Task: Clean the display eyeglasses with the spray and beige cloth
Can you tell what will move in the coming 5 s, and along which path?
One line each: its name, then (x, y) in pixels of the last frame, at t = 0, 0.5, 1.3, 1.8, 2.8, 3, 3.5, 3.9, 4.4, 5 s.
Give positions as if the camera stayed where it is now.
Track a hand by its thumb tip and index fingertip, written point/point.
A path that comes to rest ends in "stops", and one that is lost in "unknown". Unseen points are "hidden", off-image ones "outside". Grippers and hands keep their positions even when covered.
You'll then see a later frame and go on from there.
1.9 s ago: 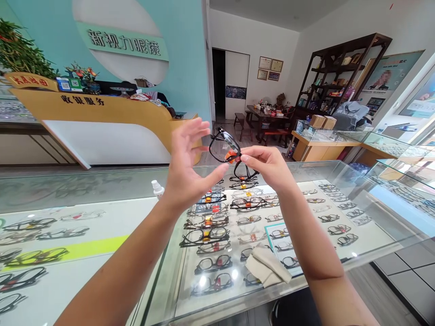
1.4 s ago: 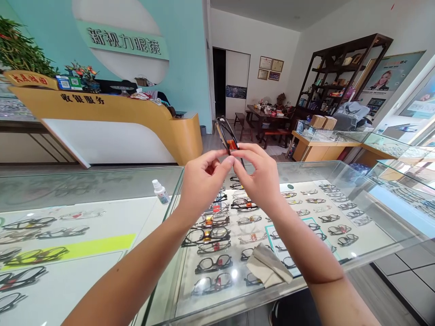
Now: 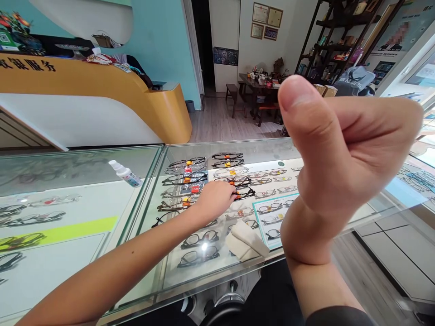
dark tortoiseshell eyeglasses with orange tag: (236, 181) (236, 180) (207, 134) (203, 115) (197, 123) (199, 124) (193, 117) (184, 123) (176, 115) (194, 121)
left hand: (234, 193)/(231, 197) (239, 193)/(234, 192) (203, 144)/(209, 139) (181, 144)/(193, 117) (177, 134)/(182, 136) (176, 132)/(179, 133) (166, 123)/(170, 123) (160, 130)/(165, 137) (152, 115)/(158, 120) (175, 130)/(178, 130)

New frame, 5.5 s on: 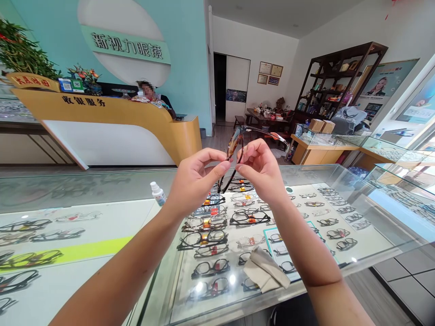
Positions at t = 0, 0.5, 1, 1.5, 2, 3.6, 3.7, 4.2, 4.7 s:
dark tortoiseshell eyeglasses with orange tag: (235, 154) (200, 135) (210, 142) (203, 138) (229, 152) (254, 175) (248, 180) (222, 202) (214, 211)
small white spray bottle: (158, 194) (158, 194) (158, 194) (158, 194) (158, 194) hidden (164, 187) (180, 213) (192, 209)
left hand: (232, 164)/(228, 164) (201, 140)/(200, 145) (212, 148)/(207, 149) (206, 146)/(204, 147) (230, 160)/(225, 162) unknown
right hand: (235, 167)/(250, 158) (244, 157)/(260, 154) (249, 153)/(262, 157) (237, 154)/(251, 160) (220, 175)/(229, 159) (253, 185)/(253, 180) (247, 190)/(247, 185) (222, 216)/(220, 209) (217, 223)/(215, 216)

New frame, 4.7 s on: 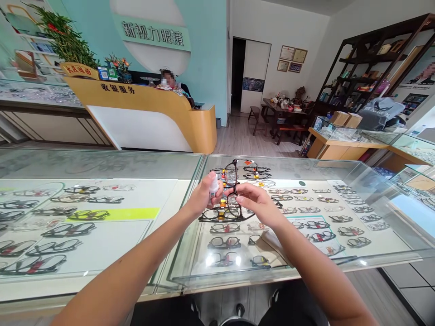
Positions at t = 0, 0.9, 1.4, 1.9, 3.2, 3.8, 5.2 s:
dark tortoiseshell eyeglasses with orange tag: (232, 189) (246, 177) (262, 166) (273, 161) (272, 162) (272, 163) (276, 161)
small white spray bottle: (213, 185) (221, 190) (177, 164) hidden (176, 170) stops
beige cleaning cloth: (272, 247) (272, 247) (272, 247) (272, 247) (274, 251) (265, 244) (240, 185)
left hand: (217, 170)/(216, 196) (222, 178)/(219, 201) (188, 164)/(183, 162) unknown
right hand: (235, 199)/(233, 194) (250, 183)/(244, 179) (267, 171)/(260, 169) (278, 165)/(271, 162) (276, 164)/(269, 162) (276, 166)/(269, 164) (280, 165)/(273, 163)

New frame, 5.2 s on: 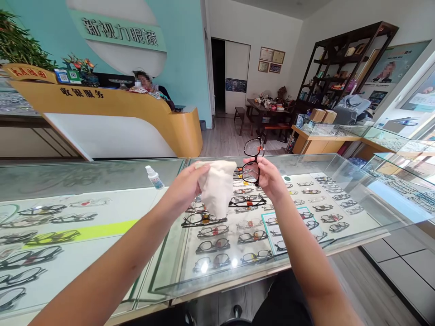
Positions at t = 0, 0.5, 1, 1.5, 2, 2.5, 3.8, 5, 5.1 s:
dark tortoiseshell eyeglasses with orange tag: (253, 159) (236, 175) (213, 161) (204, 157) (209, 160) (208, 161) (211, 163) (212, 166) (216, 164)
beige cleaning cloth: (217, 187) (215, 167) (200, 149) (183, 141) (189, 146) (188, 146) (184, 151) (187, 154) (192, 154)
left hand: (215, 165)/(212, 169) (216, 154)/(210, 159) (205, 141)/(196, 155) (183, 130)/(195, 150) (204, 144)/(205, 145) (209, 153)/(214, 147) (197, 157)/(201, 157) (198, 147)/(203, 159) (199, 150)/(206, 161)
right hand: (257, 163)/(251, 162) (239, 176)/(239, 180) (210, 158)/(211, 167) (201, 155)/(203, 166) (210, 158)/(212, 169) (209, 159)/(208, 170) (211, 158)/(211, 171) (210, 162)/(215, 178) (214, 159)/(217, 174)

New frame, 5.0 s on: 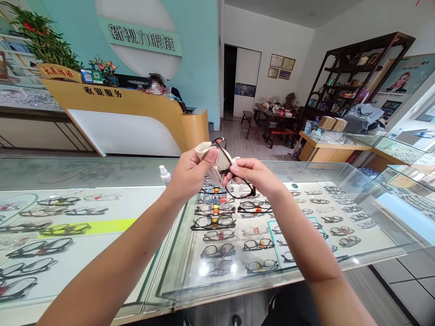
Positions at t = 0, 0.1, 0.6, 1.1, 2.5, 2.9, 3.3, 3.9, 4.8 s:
dark tortoiseshell eyeglasses with orange tag: (230, 171) (233, 169) (235, 166) (231, 165) (230, 168) (246, 150) (240, 152) (234, 156) (242, 153)
beige cleaning cloth: (214, 159) (218, 159) (221, 153) (216, 155) (214, 158) (224, 164) (233, 183) (230, 181) (235, 181)
left hand: (219, 151)/(220, 163) (220, 155)/(224, 165) (227, 142)/(226, 157) (232, 159)/(223, 157) (218, 143)/(222, 157) (223, 147)/(229, 158) (238, 159)/(236, 177) (245, 165)/(234, 182) (254, 171)/(241, 175)
right hand: (228, 167)/(231, 183) (233, 164)/(234, 179) (233, 163)/(231, 178) (227, 166)/(225, 179) (228, 163)/(226, 180) (252, 144)/(243, 156) (246, 147)/(237, 148) (237, 152)/(234, 163) (245, 146)/(240, 158)

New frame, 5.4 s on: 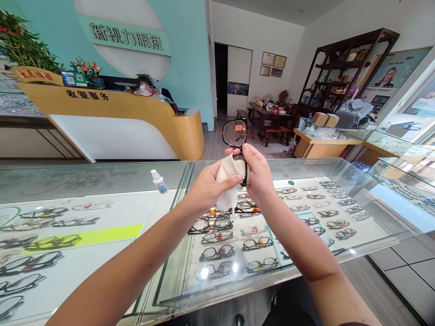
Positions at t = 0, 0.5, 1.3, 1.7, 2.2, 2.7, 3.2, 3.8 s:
dark tortoiseshell eyeglasses with orange tag: (237, 151) (238, 151) (229, 155) (233, 154) (233, 154) (229, 155) (236, 153) (236, 153)
beige cleaning cloth: (230, 179) (230, 178) (225, 177) (228, 181) (227, 177) (222, 172) (231, 182) (230, 179)
left hand: (246, 178)/(242, 167) (236, 164)/(242, 169) (239, 166)/(234, 174) (248, 180)/(238, 175) (246, 178)/(237, 170) (233, 163)/(231, 160) (233, 161)/(239, 157) (244, 178)/(240, 163)
right hand: (242, 142)/(237, 154) (244, 142)/(237, 154) (233, 150)/(228, 163) (237, 146)/(233, 158) (237, 147)/(230, 160) (233, 150)/(228, 162) (238, 145)/(233, 155) (240, 144)/(234, 155)

